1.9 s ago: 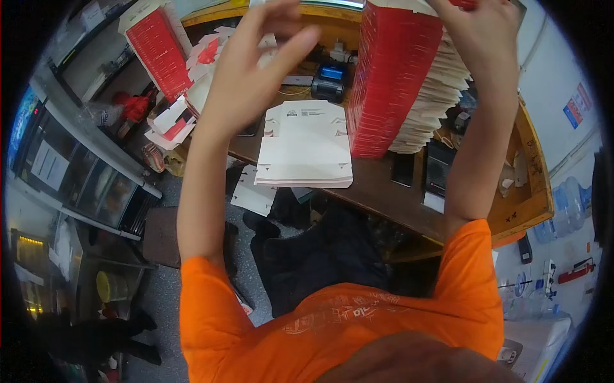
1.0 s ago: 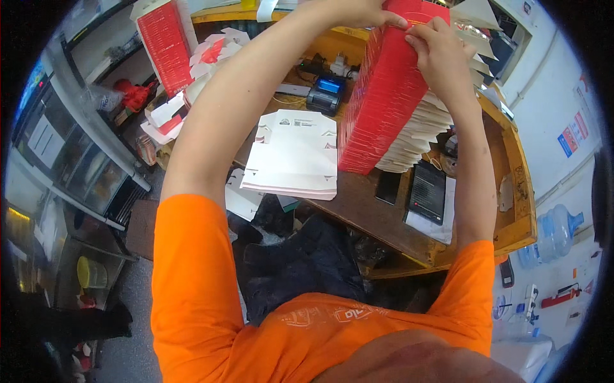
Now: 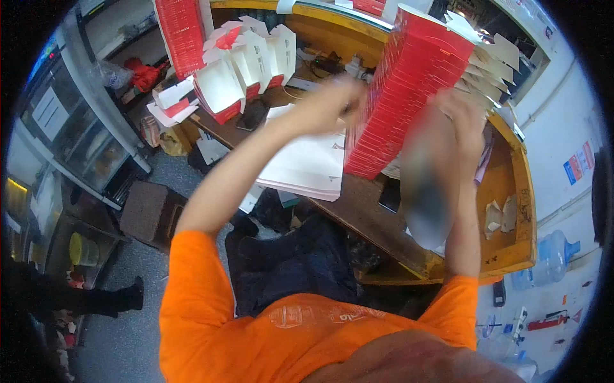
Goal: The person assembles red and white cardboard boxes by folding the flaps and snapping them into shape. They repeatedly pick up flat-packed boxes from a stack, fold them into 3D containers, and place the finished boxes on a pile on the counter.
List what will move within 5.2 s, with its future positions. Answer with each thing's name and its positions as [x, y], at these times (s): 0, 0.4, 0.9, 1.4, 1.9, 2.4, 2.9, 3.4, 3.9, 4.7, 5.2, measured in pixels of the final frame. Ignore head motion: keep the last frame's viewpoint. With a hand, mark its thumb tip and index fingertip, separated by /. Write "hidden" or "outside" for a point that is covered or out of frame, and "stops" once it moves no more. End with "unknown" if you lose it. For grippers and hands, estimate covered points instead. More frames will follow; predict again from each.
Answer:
red and white cardboard box: [307, 159] [309, 146] [301, 140] [302, 147] [296, 144] [285, 145] [242, 188] [247, 265] [240, 265] [250, 258] [252, 262]
left hand: [355, 122]/[363, 101] [291, 182]/[303, 168] [295, 147]/[296, 147] [303, 178]/[304, 166] [331, 187]/[335, 169] [300, 144]/[299, 153] [273, 224]/[264, 211] [269, 255]/[272, 253] [277, 256]/[281, 254] [265, 273]/[262, 275] [271, 260]/[266, 260]
right hand: [433, 113]/[433, 101] [337, 225]/[336, 219] [313, 234]/[312, 225] [330, 198]/[344, 179] [327, 200]/[336, 177] [322, 204]/[327, 184] [271, 229]/[262, 213] [295, 249]/[297, 238] [283, 252]/[289, 253] [297, 233]/[292, 239] [279, 256]/[278, 251]

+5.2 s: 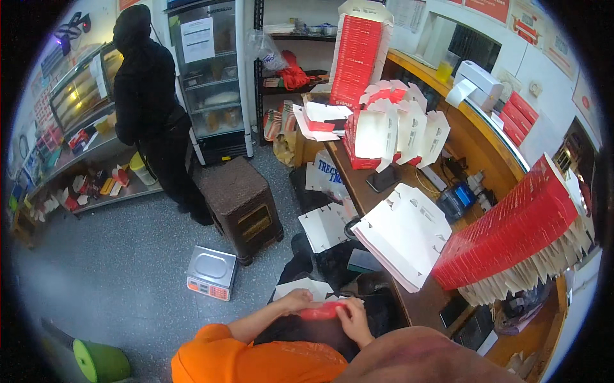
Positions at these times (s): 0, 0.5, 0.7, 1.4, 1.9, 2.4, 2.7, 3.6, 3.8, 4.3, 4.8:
red and white cardboard box: [312, 301] [305, 284] [340, 281] [333, 306] [333, 282] [341, 301] [329, 308] [321, 307] [320, 310] [318, 322] [360, 286]
left hand: [319, 306]/[313, 303] [337, 301]/[338, 296] [344, 313]/[340, 279] [322, 339]/[332, 310] [301, 297]/[298, 277] [331, 326]/[318, 329] [325, 313]/[313, 317] [312, 295]/[311, 288] [299, 291]/[303, 292] [313, 303]/[311, 298] [336, 227]/[341, 236]
right hand: [335, 309]/[337, 304] [336, 306]/[336, 300] [355, 294]/[351, 291] [341, 298]/[340, 294] [355, 306]/[356, 303] [351, 312]/[352, 305] [347, 320]/[342, 314] [341, 321]/[332, 309] [347, 321]/[336, 310] [335, 316]/[337, 300] [364, 334]/[398, 296]

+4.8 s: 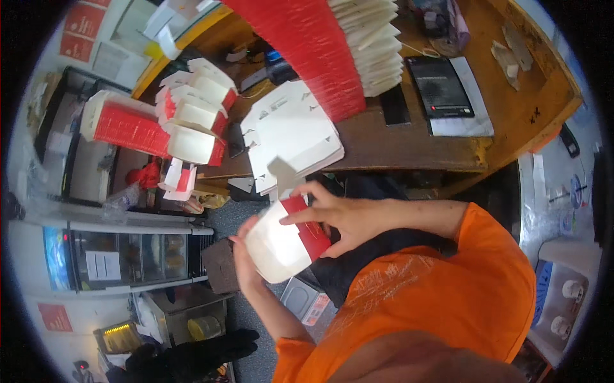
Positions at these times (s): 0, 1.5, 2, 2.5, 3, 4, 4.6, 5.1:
red and white cardboard box: [290, 131] [290, 131] [290, 131] [290, 131] [287, 128] [327, 252] [326, 252] [323, 243]
left hand: [229, 236]/[253, 219] outside outside [263, 67]/[247, 57] [292, 157]/[290, 147] [329, 237]/[336, 234] [337, 232]/[341, 228] [339, 257]/[342, 238]
right hand: [329, 255]/[284, 225] outside outside outside [351, 191]/[346, 183] [349, 239]/[341, 234] [345, 233]/[354, 229] [345, 201]/[348, 208]

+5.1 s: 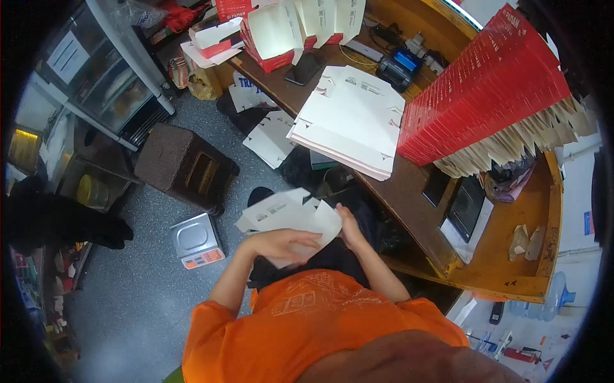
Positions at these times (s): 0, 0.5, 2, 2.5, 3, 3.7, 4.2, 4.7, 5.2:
red and white cardboard box: [291, 223] [293, 216] [310, 220] [307, 200] [305, 222] [309, 213] [299, 219] [311, 226] [285, 228]
left hand: [307, 251]/[321, 236] [292, 218]/[292, 218] [305, 262]/[310, 237] [298, 233]/[275, 205] [308, 235]/[303, 245] [305, 226]/[295, 239] [295, 220]/[284, 217] [294, 218]/[288, 210] [266, 211]/[269, 215]
right hand: [336, 206]/[329, 211] [321, 223]/[322, 218] [317, 214]/[316, 209] [332, 211]/[331, 209] [331, 220]/[322, 217] [316, 222]/[314, 214] [319, 228]/[309, 222] [334, 225]/[327, 210] [306, 244]/[303, 207]

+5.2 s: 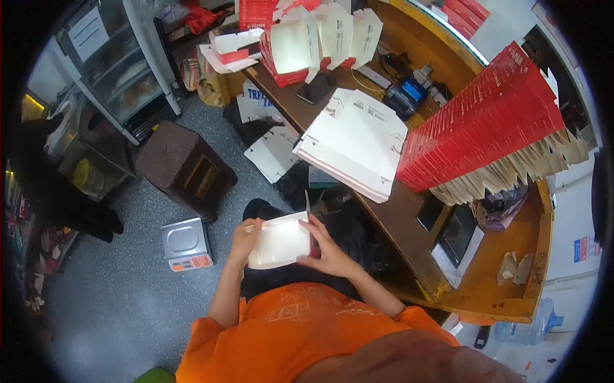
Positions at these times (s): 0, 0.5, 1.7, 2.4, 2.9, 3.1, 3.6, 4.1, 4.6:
red and white cardboard box: [281, 239] hidden [550, 85] hidden hidden hidden hidden hidden hidden
left hand: [264, 221]/[266, 226] [305, 109]/[301, 49] [547, 80]/[563, 86] [340, 180]/[352, 165] [346, 173]/[357, 163] [354, 161]/[355, 159] [361, 153]/[352, 147] stops

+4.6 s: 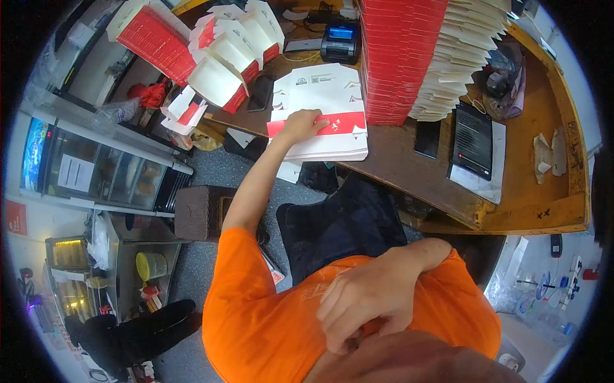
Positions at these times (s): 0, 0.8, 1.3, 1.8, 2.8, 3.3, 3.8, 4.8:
red and white cardboard box: [318, 105] [244, 76] [295, 238] [306, 236] [296, 229] [295, 229] [304, 208] [310, 212]
left hand: [329, 123]/[318, 122] [219, 90]/[220, 87] [311, 216]/[326, 227] [322, 219]/[326, 215] [303, 231]/[304, 231] [321, 223]/[318, 216] [340, 226]/[316, 207] [302, 232]/[285, 219]
right hand: [367, 351]/[349, 349] [319, 304]/[314, 298] [330, 234]/[324, 218] [344, 216]/[346, 209] [328, 216]/[325, 212] [334, 218]/[332, 212] [332, 209]/[326, 206] [350, 205]/[349, 206]

